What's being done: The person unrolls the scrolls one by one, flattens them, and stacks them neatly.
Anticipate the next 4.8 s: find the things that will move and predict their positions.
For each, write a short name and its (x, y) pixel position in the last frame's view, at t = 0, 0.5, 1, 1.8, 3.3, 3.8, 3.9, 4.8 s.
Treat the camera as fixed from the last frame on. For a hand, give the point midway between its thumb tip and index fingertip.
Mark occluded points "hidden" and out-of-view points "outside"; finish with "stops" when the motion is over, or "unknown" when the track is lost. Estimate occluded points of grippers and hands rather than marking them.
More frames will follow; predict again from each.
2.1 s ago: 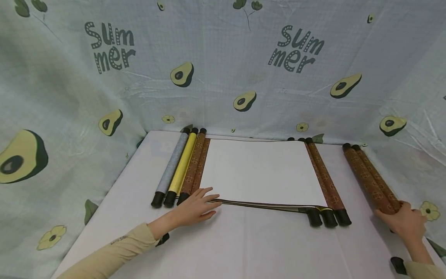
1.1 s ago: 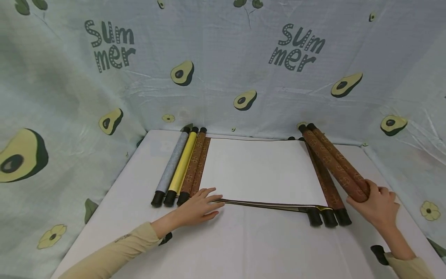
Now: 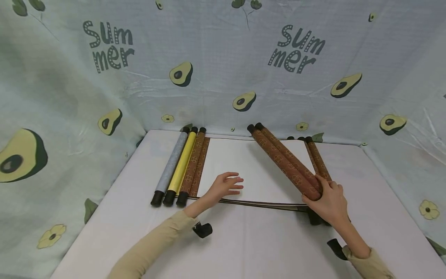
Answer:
brown patterned scroll: (286, 161) (269, 163) (253, 167) (251, 173) (250, 178) (249, 179) (249, 180) (250, 183)
left hand: (236, 176) (238, 165) (236, 160) (235, 162) (244, 163) (244, 166) (244, 166) (238, 163)
right hand: (308, 185) (289, 185) (275, 189) (265, 192) (251, 172) (250, 172) (250, 172) (258, 173)

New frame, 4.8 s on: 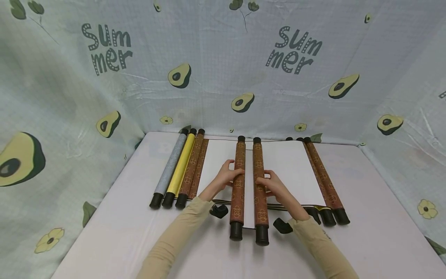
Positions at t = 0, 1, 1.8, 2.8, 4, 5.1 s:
left hand: (237, 165) (242, 171) (237, 171) (237, 174) (234, 175) (229, 173)
right hand: (257, 174) (253, 179) (257, 179) (260, 183) (263, 183) (275, 182)

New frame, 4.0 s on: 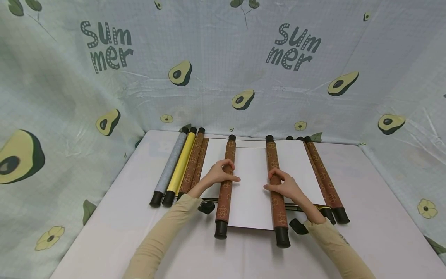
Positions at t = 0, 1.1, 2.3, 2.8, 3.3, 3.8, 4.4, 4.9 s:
brown patterned scroll: (251, 184) (254, 184) (255, 182) (256, 181) (258, 179) (258, 179) stops
left hand: (233, 174) (229, 173) (227, 172) (226, 170) (225, 168) stops
right hand: (263, 182) (275, 181) (278, 181) (283, 179) (288, 177) (289, 176) (294, 174) (295, 174)

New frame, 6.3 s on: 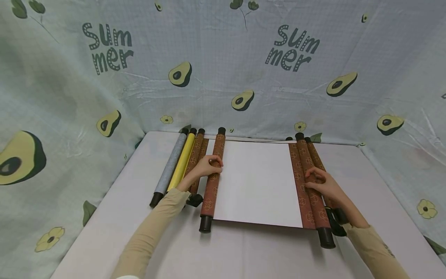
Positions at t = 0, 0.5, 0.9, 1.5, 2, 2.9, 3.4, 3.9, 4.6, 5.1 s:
right hand: (301, 179) (304, 176) (305, 174) (308, 173) (309, 175) (314, 176) (315, 175) (319, 173) (321, 175) (326, 179)

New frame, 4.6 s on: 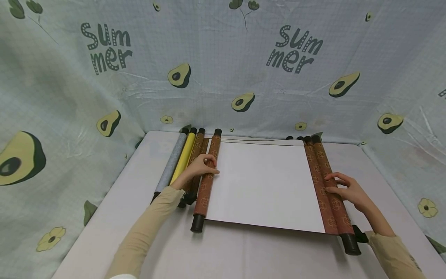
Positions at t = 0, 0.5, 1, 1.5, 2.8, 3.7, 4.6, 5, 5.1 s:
left hand: (214, 169) (208, 169) (208, 169) (208, 171) (205, 170) (200, 168) stops
right hand: (321, 184) (327, 187) (329, 189) (331, 190) (337, 191) (340, 192) (343, 193) stops

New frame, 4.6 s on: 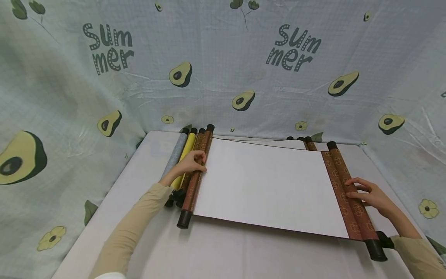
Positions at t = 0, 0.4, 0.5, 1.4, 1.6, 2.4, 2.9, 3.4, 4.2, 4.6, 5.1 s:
brown patterned scroll: (268, 185) (268, 184) (268, 184) (270, 185) (270, 185) (272, 180) (274, 174) (274, 168) (270, 166) stops
left hand: (202, 167) (201, 165) (201, 165) (200, 166) (198, 165) (197, 161) (202, 155) (204, 150) (203, 151) stops
right hand: (343, 188) (344, 189) (345, 189) (348, 190) (348, 190) (348, 188) (348, 178) (348, 171) (338, 166) (336, 166) (334, 168)

